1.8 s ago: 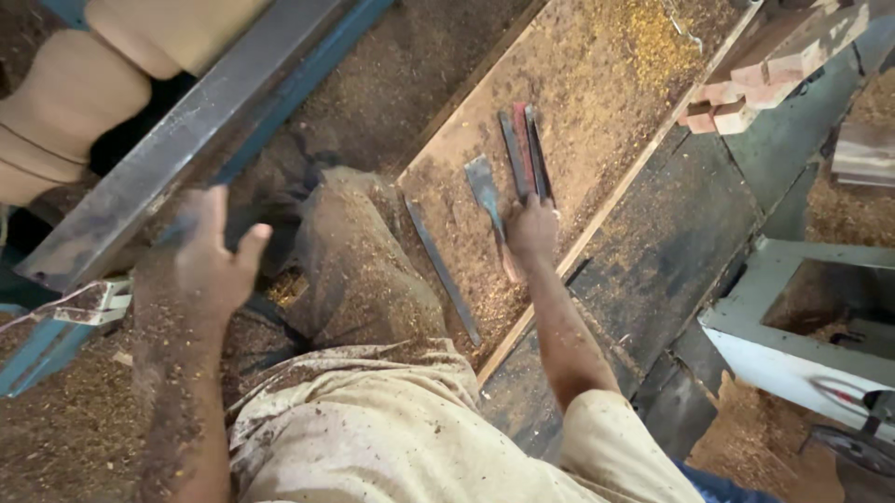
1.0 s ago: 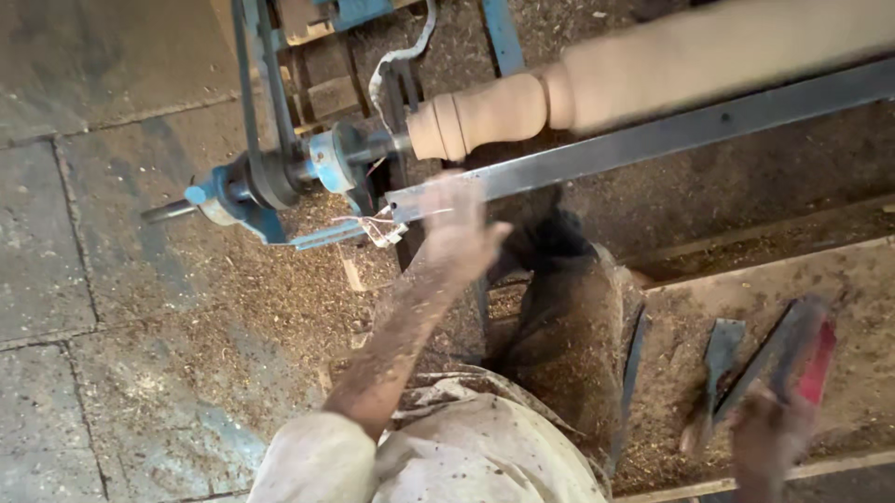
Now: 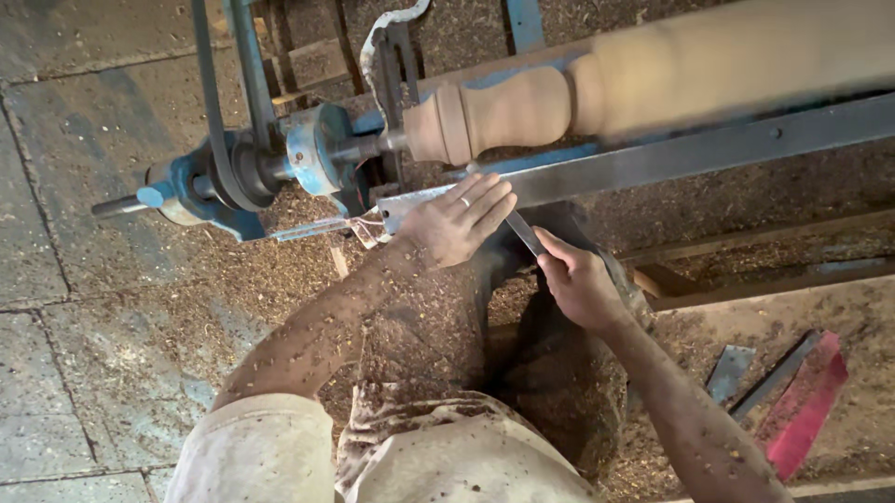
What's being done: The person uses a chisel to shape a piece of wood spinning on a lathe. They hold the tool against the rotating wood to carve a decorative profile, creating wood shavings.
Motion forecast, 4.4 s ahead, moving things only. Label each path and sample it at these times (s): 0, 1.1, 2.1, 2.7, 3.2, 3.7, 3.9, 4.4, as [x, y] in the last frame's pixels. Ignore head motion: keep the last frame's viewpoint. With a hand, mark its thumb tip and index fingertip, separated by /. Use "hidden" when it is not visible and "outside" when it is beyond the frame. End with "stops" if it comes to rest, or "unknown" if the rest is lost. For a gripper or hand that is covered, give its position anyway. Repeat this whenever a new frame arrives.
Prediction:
long flat steel chisel: [534, 243] [533, 244] [483, 271] [494, 269] [473, 270] [443, 267] [441, 267] [435, 262]
left hand: [478, 237]/[507, 196] [491, 235]/[506, 196] [493, 232]/[487, 198] [471, 247]/[484, 209] [465, 235]/[471, 199] [453, 196]/[444, 187] [454, 184]/[446, 187] [454, 175]/[455, 176]
right hand: [543, 257]/[540, 227] [538, 256]/[537, 227] [480, 275]/[494, 248] [502, 275]/[483, 272] [467, 280]/[478, 245] [437, 266]/[435, 256] [433, 261]/[431, 254] [428, 258]/[423, 246]

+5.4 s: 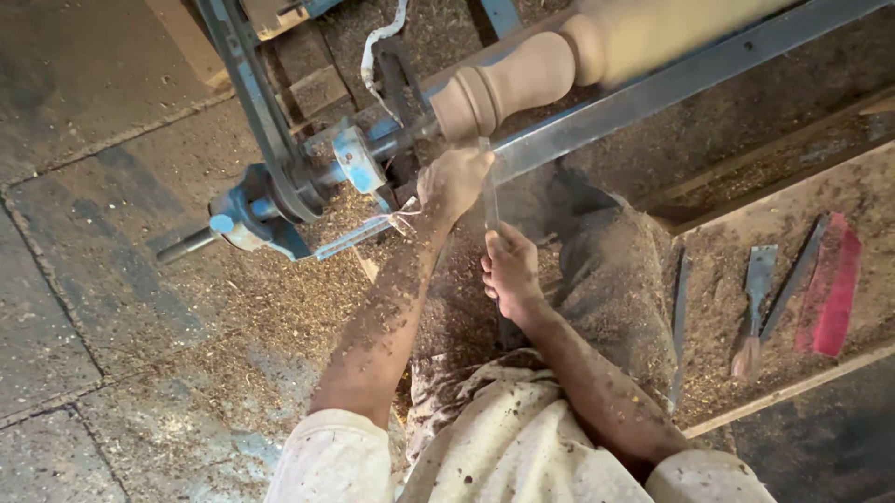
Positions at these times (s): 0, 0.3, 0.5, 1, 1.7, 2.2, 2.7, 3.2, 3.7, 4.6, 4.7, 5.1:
long flat steel chisel: [495, 240] [502, 238] [505, 238] [516, 236] [522, 231] [501, 240] [487, 244] [475, 247] [492, 243] [522, 223] [525, 221] [535, 217]
left hand: [490, 153]/[484, 162] [486, 148]/[482, 162] [482, 148]/[476, 166] [482, 152]/[475, 174] [490, 162]/[472, 187] [482, 155]/[476, 171] [476, 148]/[475, 160] [478, 153]/[474, 165] [479, 156]/[473, 167] [492, 154]/[476, 165] [492, 155]/[473, 169] [496, 158]/[472, 175]
right hand: [489, 235]/[483, 224] [493, 236]/[487, 223] [498, 237]/[492, 222] [510, 237]/[500, 223] [518, 231]/[507, 222] [497, 236]/[489, 228] [477, 237]/[473, 227] [468, 238]/[462, 229] [483, 237]/[478, 229] [517, 227]/[507, 216] [519, 226]/[511, 216] [532, 221]/[522, 216]

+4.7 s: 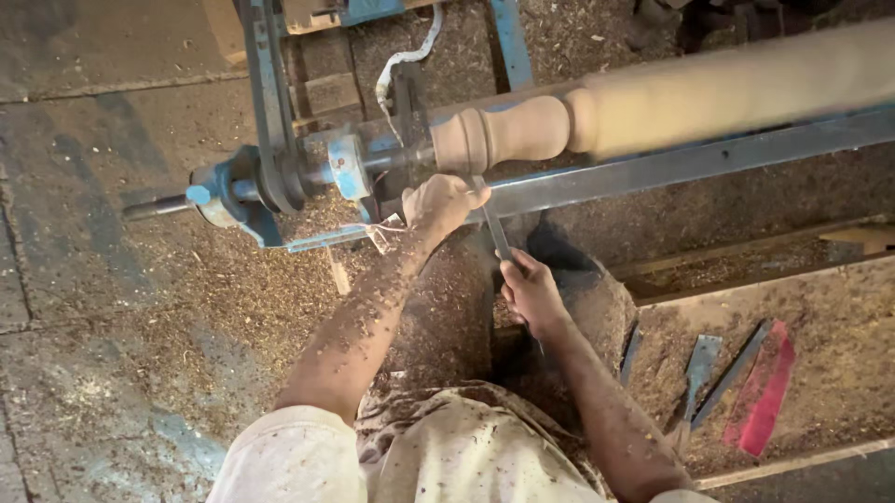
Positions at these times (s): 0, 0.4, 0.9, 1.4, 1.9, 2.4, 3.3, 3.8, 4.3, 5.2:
long flat steel chisel: [508, 261] [518, 260] [540, 257] [537, 248] [538, 247] [535, 248] [539, 257] [541, 241] [536, 244] [503, 266]
left hand: [490, 193]/[469, 201] [493, 196]/[466, 206] [492, 232]/[519, 202] [494, 235]/[524, 200] [495, 234]/[522, 200] [492, 233]/[521, 201] [486, 234]/[523, 211] [492, 232]/[522, 198] [506, 235]/[519, 202] [509, 243]/[505, 206]
right hand: [501, 265]/[495, 253] [514, 263]/[505, 256] [538, 255]/[527, 259] [536, 251]/[525, 253] [535, 251]/[524, 251] [532, 251]/[523, 254] [531, 267]/[521, 266] [538, 242]/[529, 233] [536, 244]/[529, 230] [500, 265]/[492, 251]

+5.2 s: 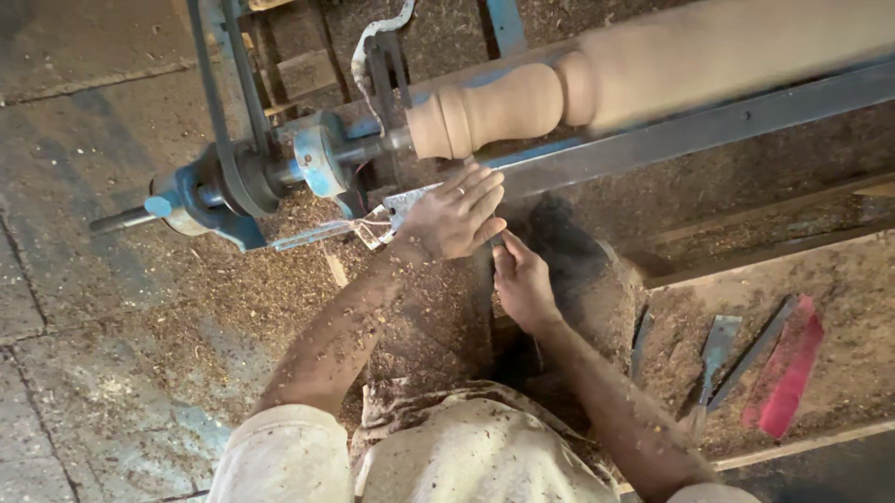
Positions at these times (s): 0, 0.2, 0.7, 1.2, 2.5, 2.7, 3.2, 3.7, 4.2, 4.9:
long flat steel chisel: [499, 249] [494, 252] [484, 258] [466, 266] [529, 227] [533, 222] [510, 236] [485, 256] [464, 266] [447, 268]
left hand: [504, 225]/[498, 185] [503, 223]/[496, 188] [487, 232]/[490, 199] [485, 224]/[484, 198] [495, 234]/[503, 182] [495, 232]/[502, 181] [494, 226]/[495, 183] [489, 216]/[486, 187] [482, 218]/[481, 192] [486, 201]/[481, 188]
right hand: [496, 248]/[488, 233] [488, 254]/[482, 239] [480, 255]/[477, 241] [464, 256]/[457, 240] [526, 225]/[523, 213] [531, 219]/[529, 205] [507, 237]/[505, 224] [479, 247]/[479, 237] [454, 257]/[457, 254] [454, 244]/[442, 255]

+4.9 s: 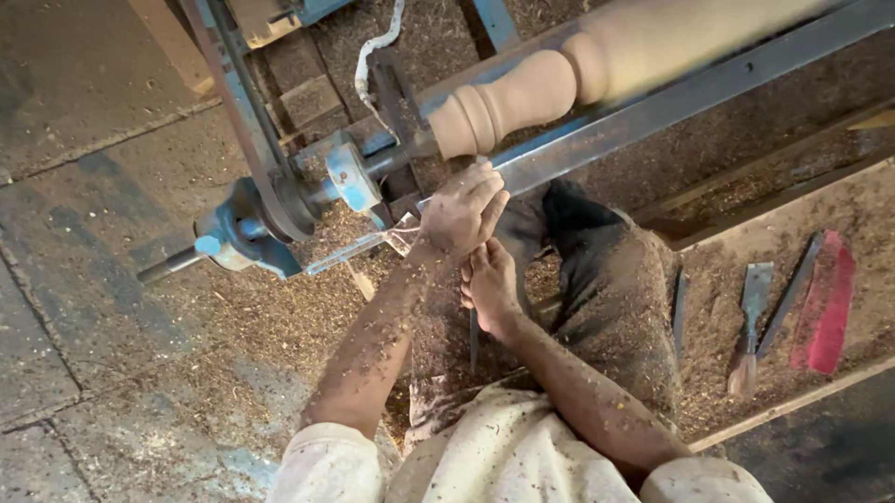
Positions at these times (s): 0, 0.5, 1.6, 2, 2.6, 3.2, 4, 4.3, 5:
long flat steel chisel: [475, 265] [479, 263] [479, 261] [479, 259] [474, 258] [478, 263] [516, 262] [514, 263] [514, 254]
left hand: [506, 194]/[499, 182] [504, 195]/[498, 181] [473, 215]/[482, 183] [473, 216]/[482, 184] [469, 218]/[479, 184] [481, 223]/[497, 192] [493, 268]/[504, 249] [489, 221]/[511, 197] [492, 216]/[499, 191]
right hand: [478, 241]/[468, 254] [479, 240]/[471, 254] [473, 245]/[480, 212] [472, 245]/[481, 211] [472, 234]/[460, 235] [480, 244]/[456, 260] [512, 278]/[505, 289] [515, 286]/[506, 286] [523, 283]/[513, 262]

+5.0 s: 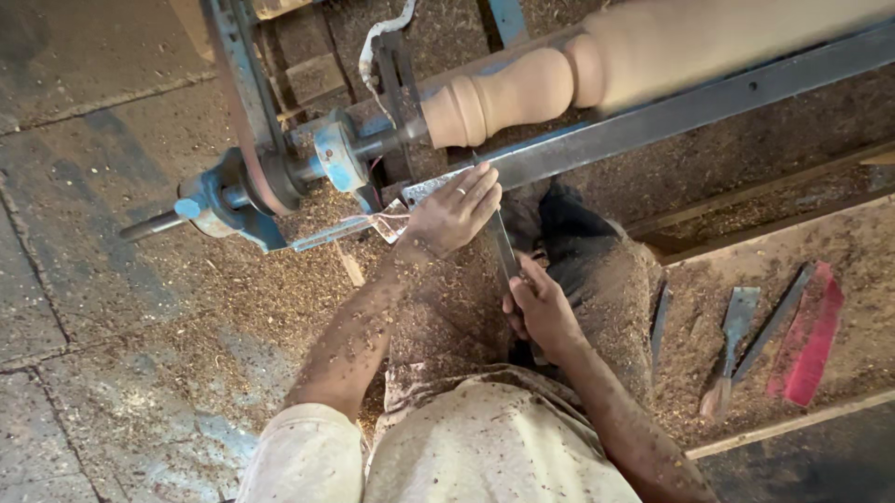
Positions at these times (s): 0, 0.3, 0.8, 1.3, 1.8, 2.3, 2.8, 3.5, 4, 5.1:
long flat steel chisel: [506, 251] [510, 251] [511, 247] [511, 246] [522, 249] [524, 245] [581, 242] [551, 226] [558, 213] [540, 225]
left hand: [488, 212]/[497, 187] [483, 207]/[493, 179] [484, 202]/[492, 173] [480, 202]/[491, 174] [486, 199]/[500, 172] [486, 195]/[498, 168] [577, 254]/[560, 241] [494, 217]/[530, 188] [495, 211]/[529, 171] [518, 214]/[518, 175]
right hand: [513, 282]/[505, 260] [510, 273]/[505, 242] [512, 270]/[510, 238] [513, 268]/[507, 238] [524, 265]/[515, 236] [524, 260]/[518, 230] [599, 256]/[589, 229] [563, 238]/[550, 232] [569, 223]/[558, 200] [544, 238]/[543, 214]

